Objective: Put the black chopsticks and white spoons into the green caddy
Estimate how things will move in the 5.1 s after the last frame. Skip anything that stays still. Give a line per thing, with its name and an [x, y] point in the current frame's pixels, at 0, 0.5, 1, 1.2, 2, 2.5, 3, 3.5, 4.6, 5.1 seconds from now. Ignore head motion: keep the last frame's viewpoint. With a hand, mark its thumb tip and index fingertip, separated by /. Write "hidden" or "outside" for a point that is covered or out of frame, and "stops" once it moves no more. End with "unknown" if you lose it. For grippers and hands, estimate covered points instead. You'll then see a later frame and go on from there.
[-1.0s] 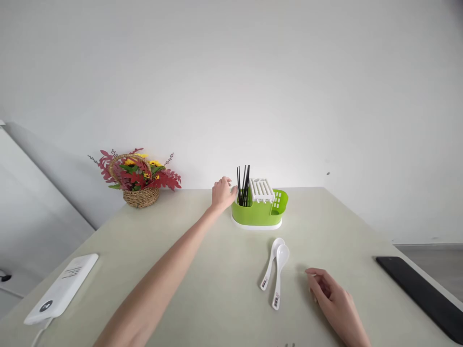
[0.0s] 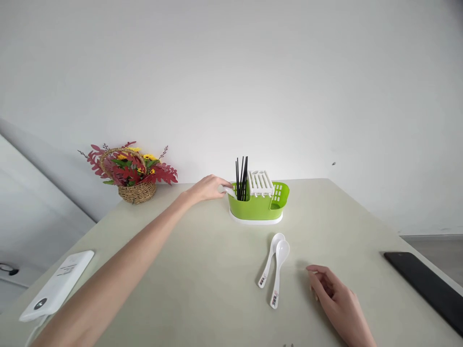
white spoon: [279, 270] [279, 270] [279, 270] [279, 270] [275, 288] [273, 269] [236, 202] [231, 188] [232, 196] [232, 196]
left hand: [224, 192]/[235, 190] [231, 189]/[235, 189] [224, 190]/[230, 186] [243, 227]/[248, 225] [285, 253]/[284, 245] [280, 244]/[277, 247] [230, 186]/[228, 180] [233, 190]/[226, 182] [218, 211]/[210, 204] [212, 235]/[209, 230]
right hand: [309, 276]/[308, 275] [310, 276]/[309, 274] [310, 277]/[309, 275] [310, 276]/[308, 274] [312, 271]/[307, 271] [312, 275]/[307, 269] [310, 276]/[308, 273] [311, 276]/[308, 271] [310, 276]/[307, 271] [293, 260]/[293, 258]

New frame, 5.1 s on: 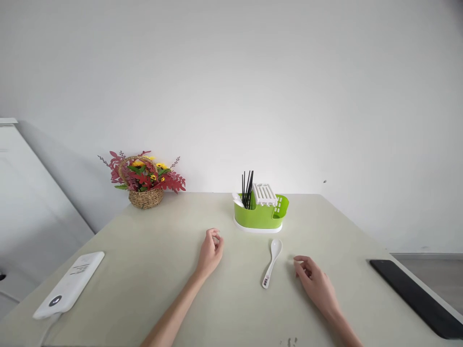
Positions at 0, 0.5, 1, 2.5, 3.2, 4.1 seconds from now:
green utensil caddy: [260, 213] [260, 213] [260, 213] [260, 213] [259, 217] [273, 214]
white spoon: [273, 261] [269, 267] [271, 271] [249, 204] [299, 205] [299, 205]
left hand: [222, 238]/[219, 234] [219, 242]/[219, 241] [219, 243]/[219, 241] [187, 243]/[182, 230] [188, 244]/[186, 231] [186, 245]/[187, 235]
right hand: [295, 263]/[294, 263] [271, 247]/[274, 252] [267, 249]/[270, 258] [252, 207]/[249, 206] [254, 214]/[250, 209] [276, 214]/[271, 200]

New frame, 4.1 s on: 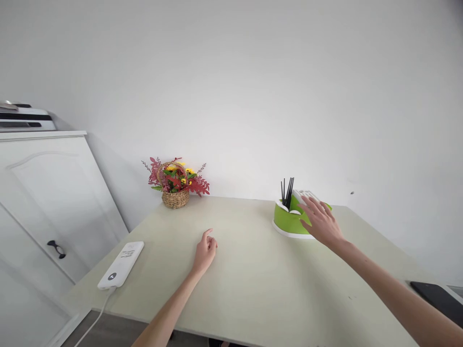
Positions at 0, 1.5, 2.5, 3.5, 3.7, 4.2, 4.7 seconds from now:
green utensil caddy: [298, 219] [333, 216] stops
left hand: [215, 239]/[215, 231] [213, 238]/[206, 226] [213, 235]/[211, 227] [214, 237]/[211, 223] [214, 236]/[211, 223] [218, 239]/[222, 238] [219, 241]/[223, 243]
right hand: [304, 218]/[297, 204] [305, 264]/[302, 248] [307, 262]/[302, 249] [311, 262]/[303, 249] stops

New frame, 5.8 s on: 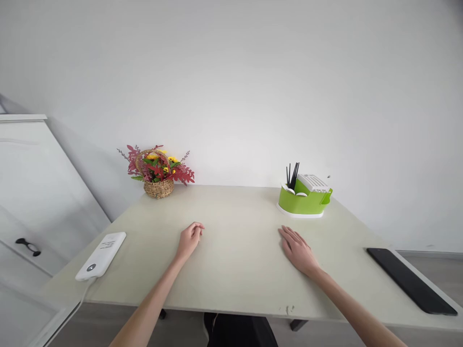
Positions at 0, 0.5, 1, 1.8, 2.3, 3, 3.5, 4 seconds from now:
green utensil caddy: [305, 199] [305, 199] [305, 199] [305, 199] [306, 202] [283, 204] [256, 205] [250, 208]
right hand: [285, 241]/[280, 230] [285, 240]/[280, 230] [285, 240]/[280, 230] [304, 223]/[316, 211] [314, 216]/[325, 206] [287, 222]/[294, 210] [262, 225]/[266, 210] [256, 230]/[259, 212]

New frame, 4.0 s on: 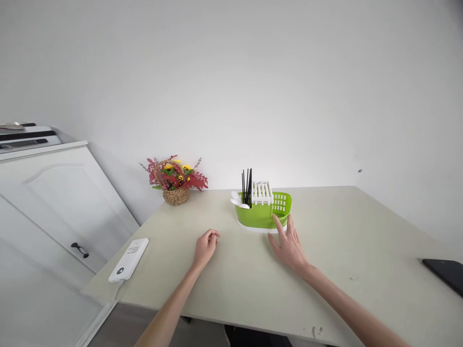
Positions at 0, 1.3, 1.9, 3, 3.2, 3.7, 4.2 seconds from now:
bunch of black chopsticks: [247, 188] [249, 182] [200, 197] [185, 236] [184, 238] [197, 218] [197, 218]
left hand: [215, 236]/[220, 238] [249, 169]/[250, 176] [195, 174]/[195, 177] [195, 223]/[196, 223] [196, 224]/[196, 222] [216, 203]/[215, 199] [246, 193]/[246, 198]

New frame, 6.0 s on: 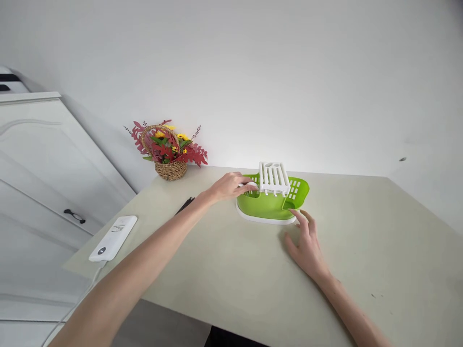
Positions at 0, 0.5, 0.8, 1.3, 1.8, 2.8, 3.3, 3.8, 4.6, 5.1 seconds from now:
green utensil caddy: [273, 199] [273, 199] [273, 199] [273, 199] [273, 199] [273, 199] [273, 199] [273, 199] [257, 196] [223, 184]
white spoon: hidden hidden [246, 182] [229, 161] [181, 214] [177, 235] [174, 244] [177, 246] [181, 231] [181, 231]
white spoon: hidden hidden [252, 180] [238, 155] [191, 209] [189, 237] [190, 240] [189, 240] [190, 231] [190, 231]
white spoon: [252, 185] [253, 176] [255, 168] [239, 139] [201, 191] [205, 223] stops
left hand: [257, 187]/[253, 190] [258, 172]/[246, 186] [259, 158]/[245, 173] [230, 110]/[224, 137] [202, 178]/[195, 190] [210, 207]/[198, 216] [210, 208]/[206, 216] [210, 207]/[209, 203] [231, 270]/[234, 275] [230, 269]/[234, 273]
right hand: [288, 234]/[291, 211] [289, 232]/[290, 210] [289, 232]/[290, 210] [289, 232]/[290, 211] [288, 234]/[291, 211] [288, 235]/[292, 212] [289, 235]/[292, 211] [288, 235]/[292, 211] [274, 228]/[274, 207] [246, 211]/[236, 193]

